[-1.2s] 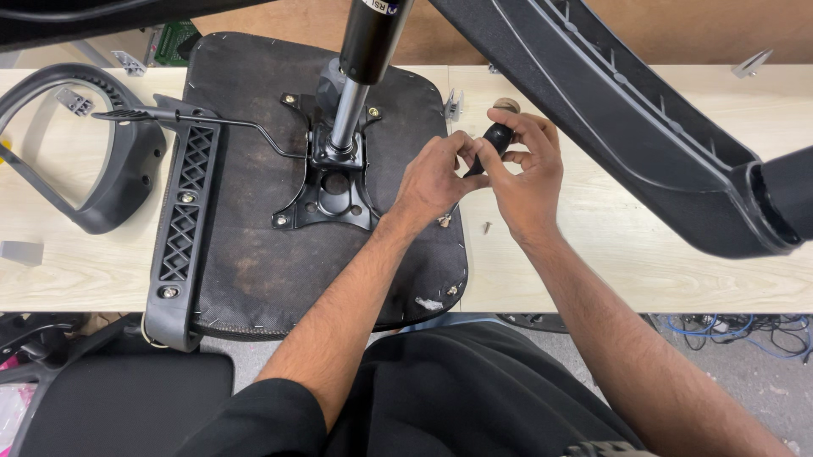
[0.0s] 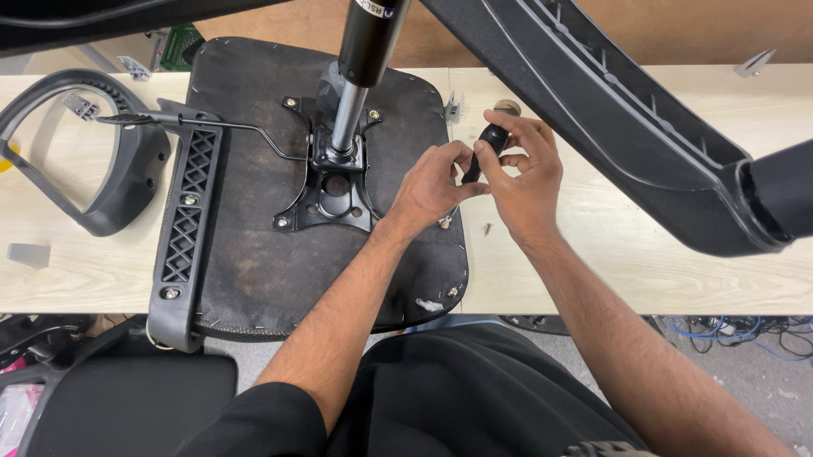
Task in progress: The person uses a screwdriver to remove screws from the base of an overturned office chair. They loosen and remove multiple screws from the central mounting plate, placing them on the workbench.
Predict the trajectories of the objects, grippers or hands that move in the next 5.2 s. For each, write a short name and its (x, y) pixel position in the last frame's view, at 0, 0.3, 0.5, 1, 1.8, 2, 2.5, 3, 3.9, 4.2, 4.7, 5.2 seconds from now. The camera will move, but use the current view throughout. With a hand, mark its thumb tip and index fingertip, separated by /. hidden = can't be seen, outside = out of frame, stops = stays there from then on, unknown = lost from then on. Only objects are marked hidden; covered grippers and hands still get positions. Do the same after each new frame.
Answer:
black-handled screwdriver: (486, 149) (487, 146) (487, 147) (485, 145) (496, 140) (498, 139) (496, 139) (489, 139) (437, 140) (431, 187) stops
left hand: (489, 192)/(472, 167) (486, 187)/(470, 170) (489, 189)/(471, 168) (489, 190)/(471, 167) (489, 179)/(482, 160) (489, 180)/(483, 160) (488, 181)/(476, 159) (488, 187)/(468, 169) (440, 161)/(428, 171) (435, 203)/(417, 210) stops
right hand: (482, 151)/(488, 120) (491, 146)/(492, 114) (483, 149)/(489, 120) (481, 146)/(487, 117) (486, 135)/(499, 109) (491, 136)/(500, 108) (484, 139)/(498, 108) (486, 142)/(495, 106) (445, 223)/(463, 216) (445, 221)/(443, 217) (443, 219)/(445, 216) (445, 223)/(450, 221)

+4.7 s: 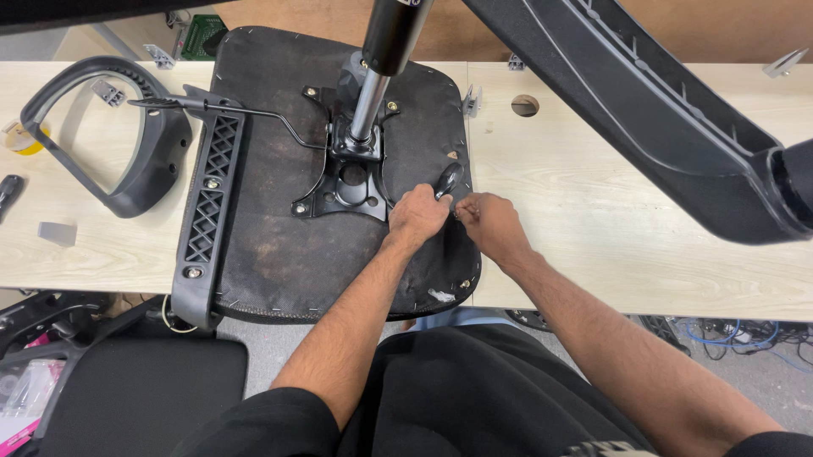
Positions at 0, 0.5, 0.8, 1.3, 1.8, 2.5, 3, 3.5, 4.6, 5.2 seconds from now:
silver screw: (459, 211) (462, 213) (464, 212) (462, 216) (461, 214) (461, 213) (463, 215) (460, 212) (504, 223) (507, 225)
right hand: (458, 213)/(460, 210) (460, 217)/(465, 216) (464, 220)/(459, 207) (467, 217)/(459, 210) (467, 217)/(461, 211) (464, 217)/(460, 204) (466, 215)/(457, 215) (463, 217)/(459, 218) (505, 227)/(513, 223) (504, 235)/(522, 227)

